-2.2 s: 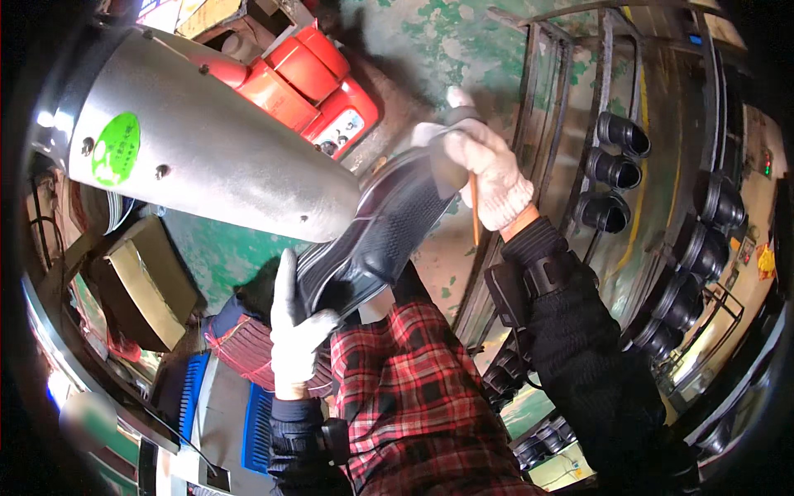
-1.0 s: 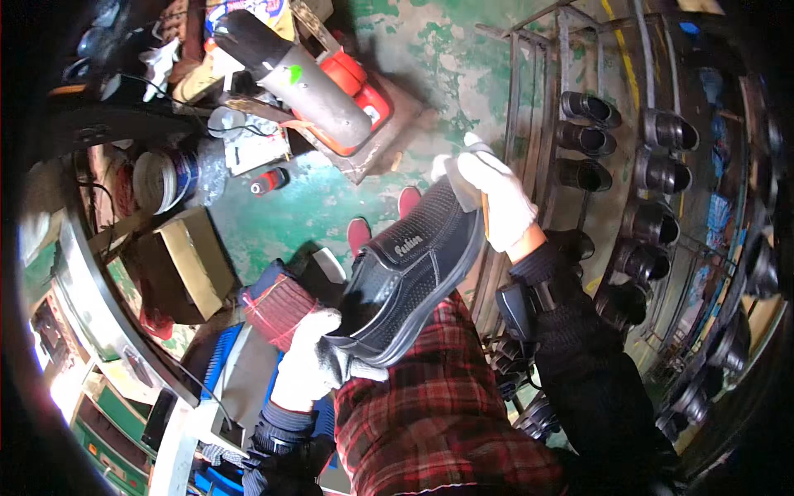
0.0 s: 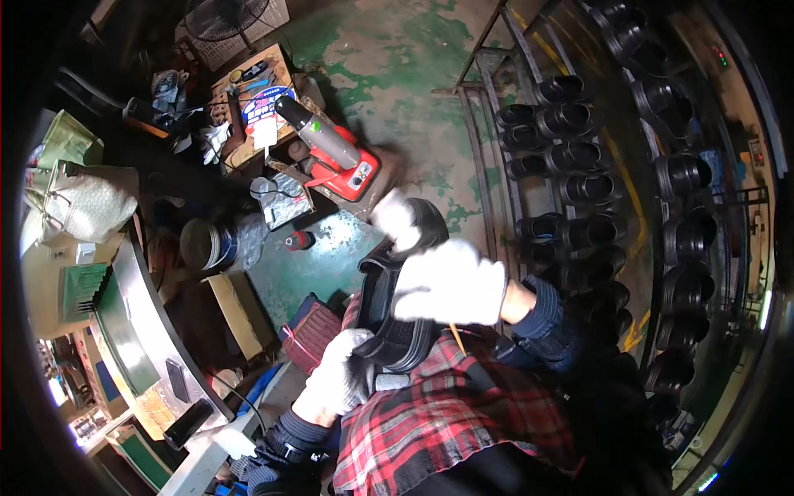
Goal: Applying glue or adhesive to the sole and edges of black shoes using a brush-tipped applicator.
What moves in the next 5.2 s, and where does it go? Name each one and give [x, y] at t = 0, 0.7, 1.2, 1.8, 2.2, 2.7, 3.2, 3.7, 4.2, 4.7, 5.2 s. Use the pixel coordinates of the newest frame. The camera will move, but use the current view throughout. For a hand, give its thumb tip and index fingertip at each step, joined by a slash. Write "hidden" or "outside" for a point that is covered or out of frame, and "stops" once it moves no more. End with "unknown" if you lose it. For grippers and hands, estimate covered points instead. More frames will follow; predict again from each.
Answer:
black slip-on shoe: [397, 291] [400, 288] [409, 336] [395, 339] [386, 343] [402, 336] [407, 319] [394, 340] [381, 343] [394, 308] [385, 268]
wooden applicator stick with white cloth tip: [426, 273] [491, 245] [467, 259] [433, 305] [407, 317] [453, 271] [436, 339] [442, 254] [427, 260] [574, 243] [550, 287]
small gray abrasive pad: hidden [473, 258] [453, 288] hidden hidden hidden [466, 364] [409, 247] [377, 273] [552, 229] [530, 277]
left hand: [361, 336]/[387, 346] [378, 364]/[334, 301] [378, 383]/[329, 319] [386, 384]/[337, 319] [390, 386]/[338, 319] [389, 387]/[334, 321] [381, 385]/[325, 320] [391, 387]/[311, 321] [380, 385]/[307, 322] [362, 378]/[308, 314] [322, 313]/[336, 302]
right hand: [404, 307]/[409, 294] [466, 272]/[464, 264] [441, 288]/[443, 275] [421, 332]/[435, 317] [403, 344]/[416, 327] [437, 301]/[443, 286] [447, 359]/[443, 362] [399, 260]/[396, 260] [374, 285]/[381, 265] [559, 221]/[565, 216] [534, 270]/[541, 269]

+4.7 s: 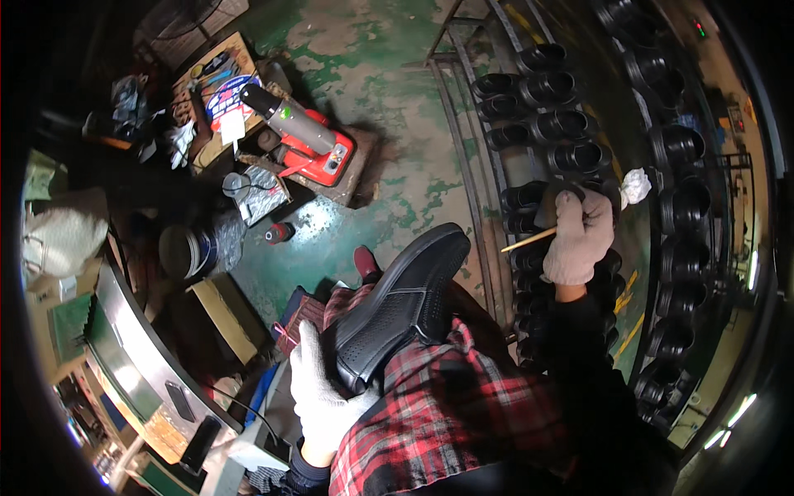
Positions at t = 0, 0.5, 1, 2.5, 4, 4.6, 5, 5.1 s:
black slip-on shoe: [397, 304] [381, 261] [406, 226] [517, 158] stops
black slip-on shoe: [524, 196] [524, 196] [524, 196] [434, 222] [373, 180] [363, 182] [367, 210] [370, 218]
wooden applicator stick with white cloth tip: [577, 218] [553, 262] [519, 284] [490, 266] [401, 138] [386, 135] [409, 151] [418, 155]
small gray abrasive pad: [553, 205] [532, 254] [487, 282] [480, 266] [395, 141] [376, 138] [397, 154] [407, 159]
left hand: [372, 381]/[305, 322] [320, 319]/[331, 303] [358, 258]/[375, 262] [402, 250]/[384, 219] [339, 215]/[367, 214] [331, 227]/[371, 222] [329, 254]/[373, 257] [327, 261]/[376, 271]
right hand: [560, 195]/[565, 191] [535, 247]/[541, 245] [491, 276]/[499, 280] [479, 260]/[484, 261] [389, 124]/[384, 126] [371, 127]/[370, 129] [391, 136]/[384, 136] [399, 136]/[392, 135]

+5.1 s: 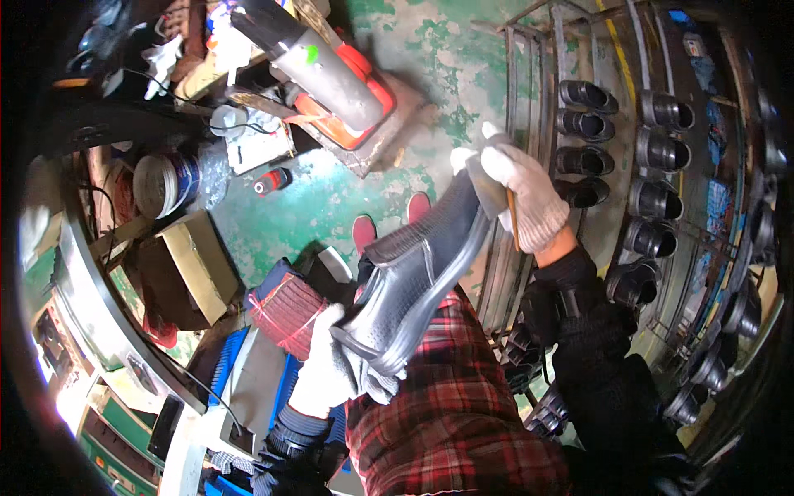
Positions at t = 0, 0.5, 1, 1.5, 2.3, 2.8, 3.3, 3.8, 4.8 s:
black slip-on shoe: [412, 273] [418, 372] [474, 399] [471, 456] [471, 458] [443, 464] [446, 463] [449, 454] [414, 472]
wooden applicator stick with white cloth tip: [506, 190] [557, 296] [599, 331] [621, 370] [647, 376] [472, 456] [509, 436] [578, 410] [521, 448]
small gray abrasive pad: [486, 188] [536, 291] [585, 326] [631, 349] [635, 360] hidden hidden hidden [440, 462]
left hand: [332, 304]/[395, 324] [322, 422]/[372, 408] [397, 484]/[391, 423] [408, 492]/[376, 476] [409, 492]/[382, 483] [413, 490]/[386, 478] [417, 492]/[382, 479] [425, 495]/[363, 469] outside/[356, 470]
right hand: [489, 152]/[473, 139] [569, 272]/[555, 218] [623, 314]/[617, 259] [622, 353]/[621, 341] [624, 371]/[632, 353] [453, 485]/[466, 463] [483, 461]/[499, 439] [546, 424]/[554, 403] [431, 467]/[440, 466]

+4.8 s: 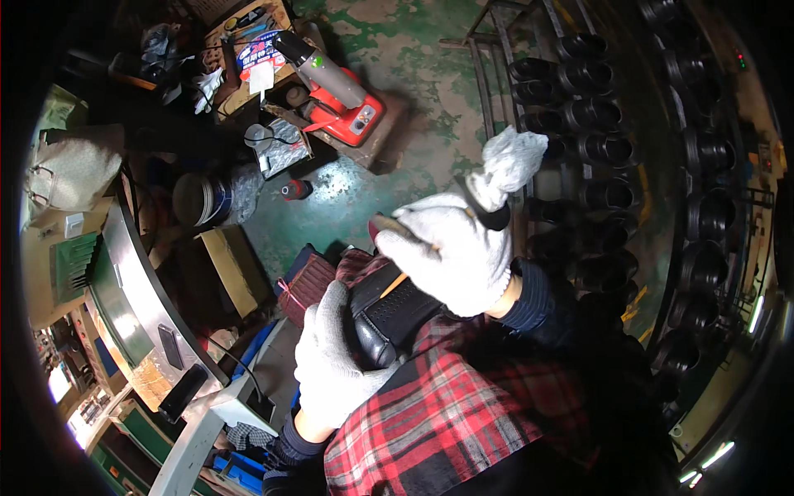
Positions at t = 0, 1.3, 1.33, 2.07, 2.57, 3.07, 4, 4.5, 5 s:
black slip-on shoe: [395, 310] [450, 226] [452, 226] [473, 221] [557, 173] stops
black slip-on shoe: hidden hidden hidden [550, 206] [550, 206] [538, 205] [400, 135] [376, 129] [385, 137]
wooden applicator stick with white cloth tip: [462, 217] [516, 236] [516, 236] [551, 281] [511, 331] [511, 319] [444, 110] [409, 103] [409, 98]
small gray abrasive pad: [395, 229] [474, 224] [475, 224] [531, 272] hidden hidden [434, 113] [400, 109] [399, 102]
left hand: [405, 358]/[337, 285] [383, 252]/[407, 259] [388, 254]/[407, 258] [436, 240]/[440, 233] [549, 182]/[533, 168] [518, 221]/[506, 200] [393, 187]/[364, 171] [372, 173]/[350, 172] [360, 180]/[391, 179]
right hand: [391, 245]/[393, 229] [463, 230]/[479, 222] [463, 229]/[479, 221] [522, 271]/[525, 274] [490, 321]/[492, 327] [493, 309]/[492, 318] [435, 104]/[433, 106] [400, 99]/[397, 101] [397, 89]/[396, 93]

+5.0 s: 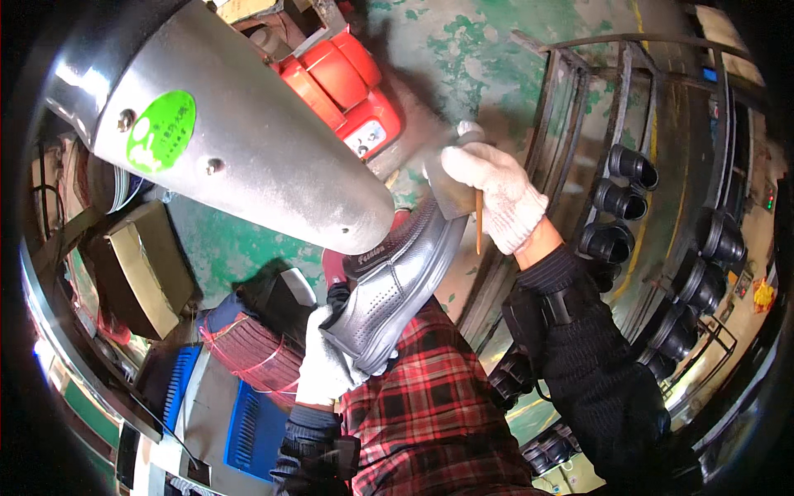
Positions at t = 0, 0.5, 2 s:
black slip-on shoe: [397, 279] [425, 249] [460, 349]
wooden applicator stick with white cloth tip: [476, 188] [512, 179] [571, 258]
small gray abrasive pad: [452, 186] [487, 184] [555, 255]
left hand: [325, 300]/[378, 299] [346, 306]/[369, 281] [354, 406]/[352, 331]
right hand: [460, 153]/[452, 155] [504, 152]/[470, 147] [593, 233]/[547, 183]

